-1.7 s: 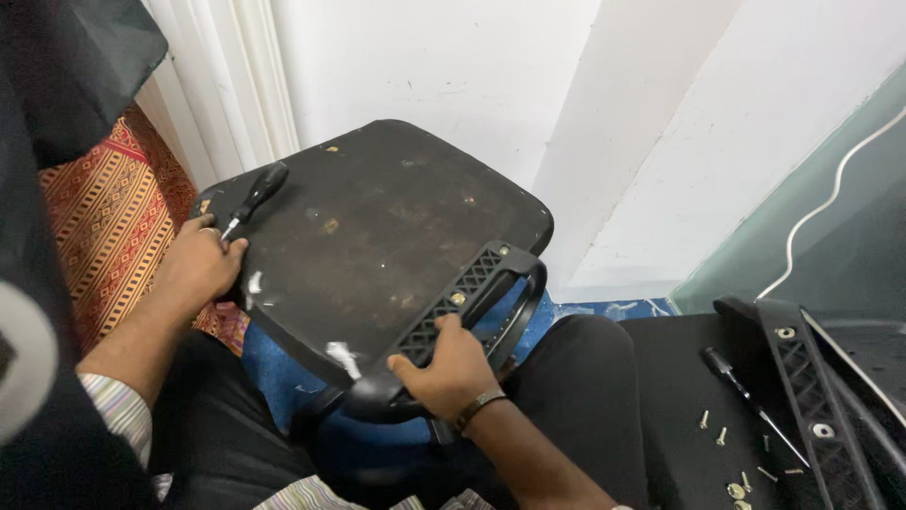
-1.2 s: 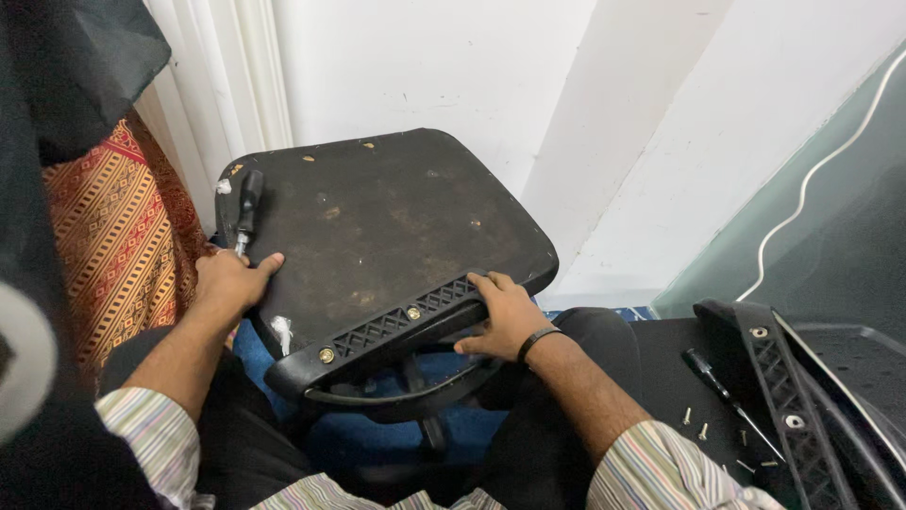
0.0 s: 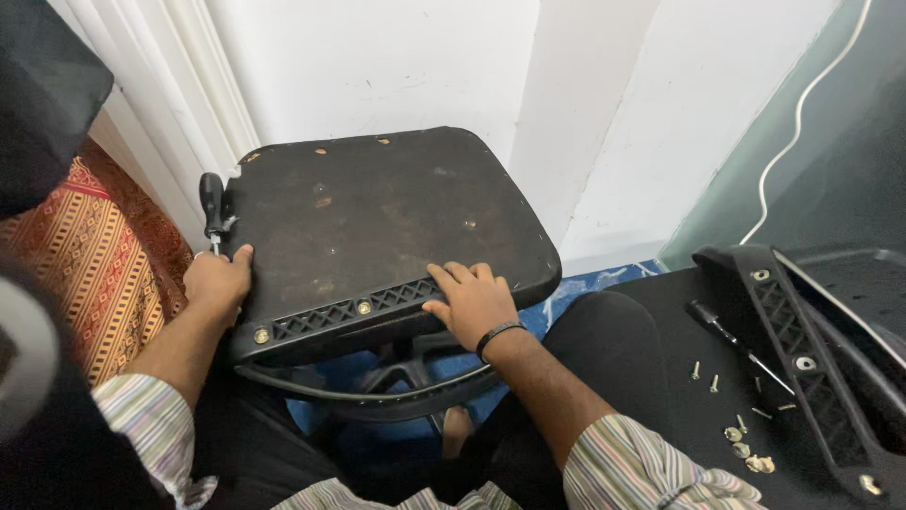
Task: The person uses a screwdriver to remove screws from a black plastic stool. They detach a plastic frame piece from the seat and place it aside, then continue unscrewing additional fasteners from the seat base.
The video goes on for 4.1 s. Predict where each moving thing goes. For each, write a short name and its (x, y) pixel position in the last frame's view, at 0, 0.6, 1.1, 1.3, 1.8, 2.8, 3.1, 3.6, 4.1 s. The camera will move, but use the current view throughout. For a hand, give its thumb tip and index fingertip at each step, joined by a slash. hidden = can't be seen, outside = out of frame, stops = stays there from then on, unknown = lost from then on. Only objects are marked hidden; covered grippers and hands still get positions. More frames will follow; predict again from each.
black swivel chair seat with armrest: (385, 234) (386, 244) (390, 246) (386, 249) (362, 234) (376, 235) (366, 228) stops
black-handled flathead screwdriver: (215, 232) (214, 249) (205, 250) (201, 247) (237, 204) (374, 267) (459, 210) (475, 207) (467, 217)
left hand: (247, 251)/(232, 274) (249, 264)/(228, 285) (244, 265)/(219, 286) (240, 262)/(219, 288) (238, 216)/(235, 235) (381, 291)/(344, 301) (441, 224)/(440, 251) (462, 282)/(468, 275) (460, 284)/(465, 276)
right hand: (426, 307)/(433, 264) (433, 336)/(437, 276) (438, 340)/(432, 282) (432, 336)/(431, 277) (422, 337)/(427, 279) (436, 339)/(444, 286) (472, 190)/(469, 180) (470, 165)/(491, 102) (468, 124)/(468, 119)

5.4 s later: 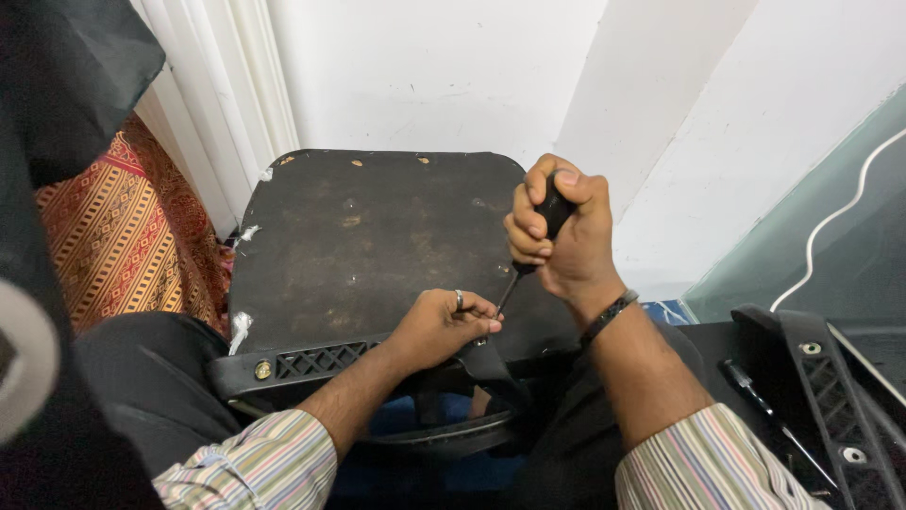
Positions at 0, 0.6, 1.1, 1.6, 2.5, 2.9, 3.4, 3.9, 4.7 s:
black-handled flathead screwdriver: (522, 268) (521, 264) (526, 268) (511, 274) (509, 269) (505, 275) (508, 259) (509, 271) (513, 276)
left hand: (495, 326)/(495, 317) (496, 320)/(502, 314) (494, 315)/(503, 300) (496, 322)/(498, 313) (489, 323)/(497, 318) (495, 326)/(500, 322) (494, 324)/(493, 316) (494, 327)/(492, 321) (495, 334)/(493, 326)
right hand: (565, 166)/(544, 193) (546, 169)/(536, 189) (555, 174)/(552, 180) (549, 185)/(516, 212) (529, 176)/(520, 185) (520, 182)/(508, 204) (530, 170)/(508, 162) (534, 209)/(529, 176) (540, 206)/(536, 177)

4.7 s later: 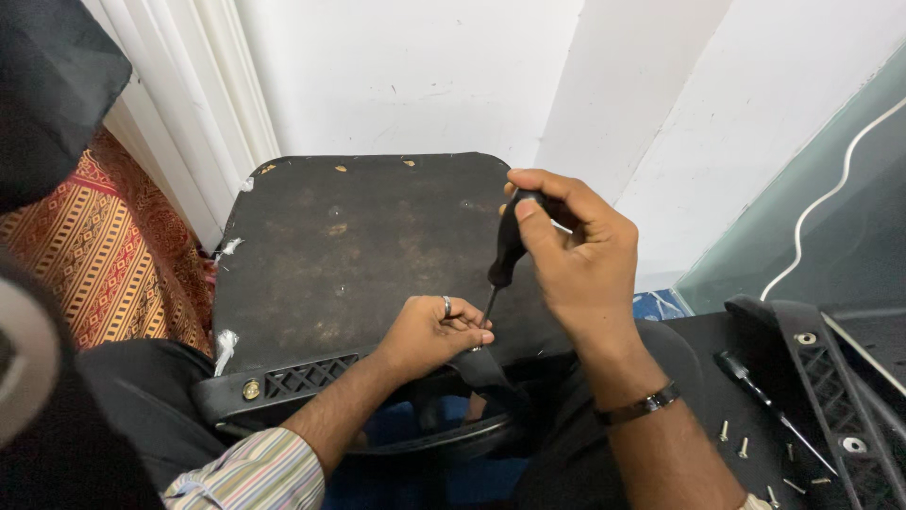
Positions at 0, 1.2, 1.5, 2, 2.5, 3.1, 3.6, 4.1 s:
left hand: (485, 337)/(483, 328) (514, 280)/(514, 271) (512, 273)/(513, 248) (508, 276)/(501, 245) (500, 281)/(506, 258) (512, 278)/(499, 246) (478, 345)/(484, 308) (479, 344)/(479, 332)
right hand: (521, 206)/(515, 177) (501, 209)/(502, 179) (512, 206)/(505, 174) (512, 208)/(500, 172) (505, 200)/(497, 171) (514, 200)/(508, 165) (524, 189)/(519, 159) (519, 176)/(510, 151)

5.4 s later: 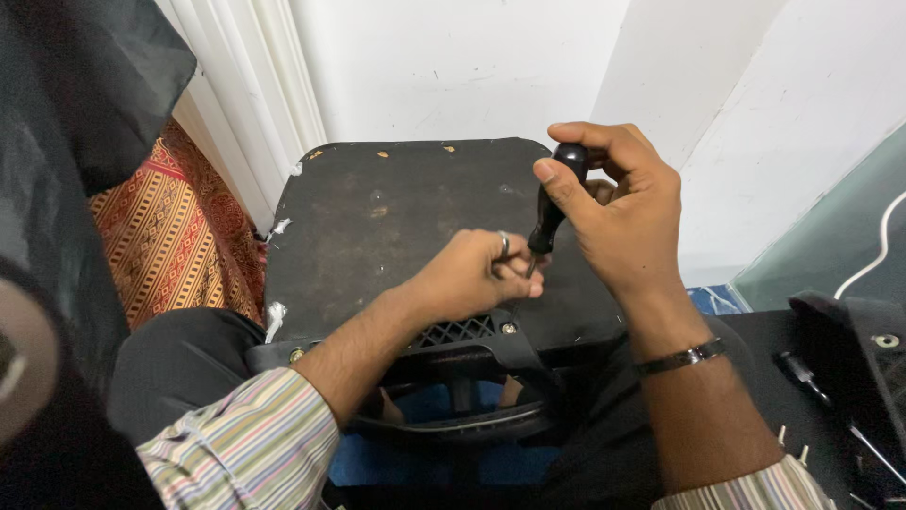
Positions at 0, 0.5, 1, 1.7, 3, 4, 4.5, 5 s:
left hand: (535, 288)/(533, 276) (507, 318)/(521, 317) (559, 267)/(541, 265) (568, 255)/(549, 220) (558, 267)/(544, 242) (538, 271)/(535, 262) (546, 283)/(541, 269) (544, 280)/(520, 275)
right hand: (541, 166)/(551, 137) (536, 168)/(551, 126) (570, 165)/(570, 136) (563, 171)/(563, 130) (570, 157)/(571, 124) (567, 160)/(572, 113) (557, 160)/(571, 108) (559, 166)/(568, 111)

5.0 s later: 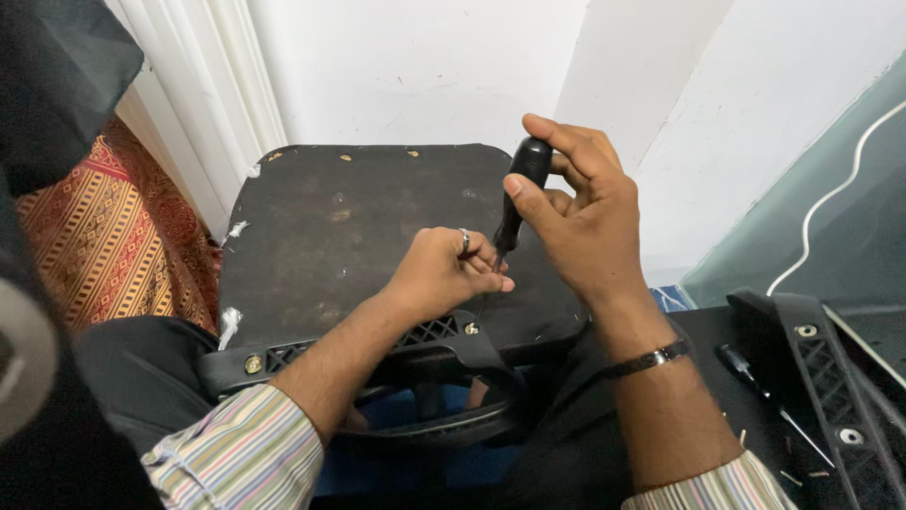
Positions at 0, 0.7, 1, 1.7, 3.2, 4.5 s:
black-handled flathead screwdriver: (504, 244) (507, 245) (505, 242) (510, 249) (314, 219) (592, 239)
small metal screw: (471, 329) (471, 329) (471, 329) (471, 329) (452, 326) (689, 332)
left hand: (506, 285)/(484, 281) (505, 287)/(490, 274) (505, 283)/(489, 275) (509, 289)/(489, 280) (335, 254)/(342, 242) (596, 280)/(601, 278)
right hand: (518, 177)/(527, 124) (523, 173)/(540, 118) (511, 182)/(527, 122) (512, 181)/(529, 122) (468, 322)/(454, 312) (687, 334)/(698, 326)

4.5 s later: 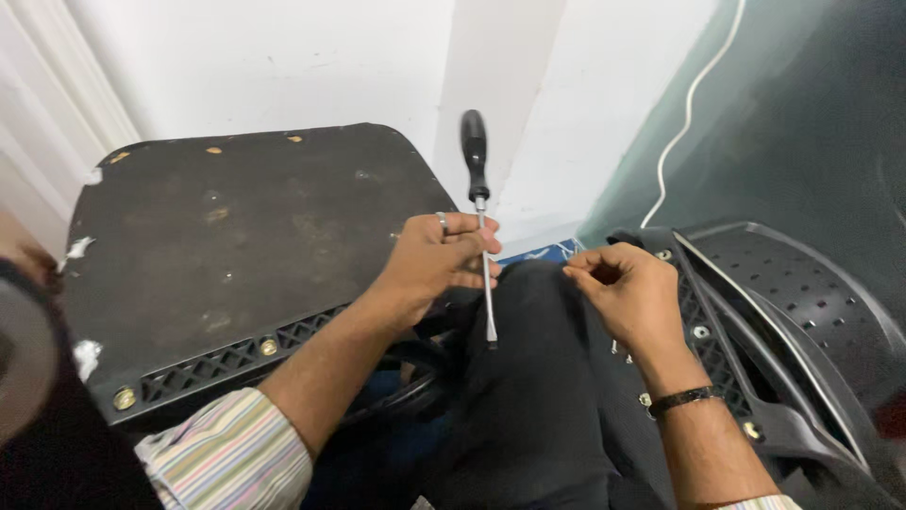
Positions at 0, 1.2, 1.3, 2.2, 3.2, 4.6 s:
black-handled flathead screwdriver: (478, 195) (365, 189) (341, 201) (246, 228) (255, 237) (224, 245)
left hand: (487, 234)/(493, 232) (363, 229)/(377, 221) (338, 240)/(355, 230) (266, 289)/(281, 278) (267, 306)/(271, 293) (254, 272)/(264, 270)
right hand: (573, 272)/(581, 262) (481, 168)/(492, 139) (390, 149)/(423, 92) (227, 161)/(208, 74) (219, 131)/(210, 110) (154, 141)/(157, 114)

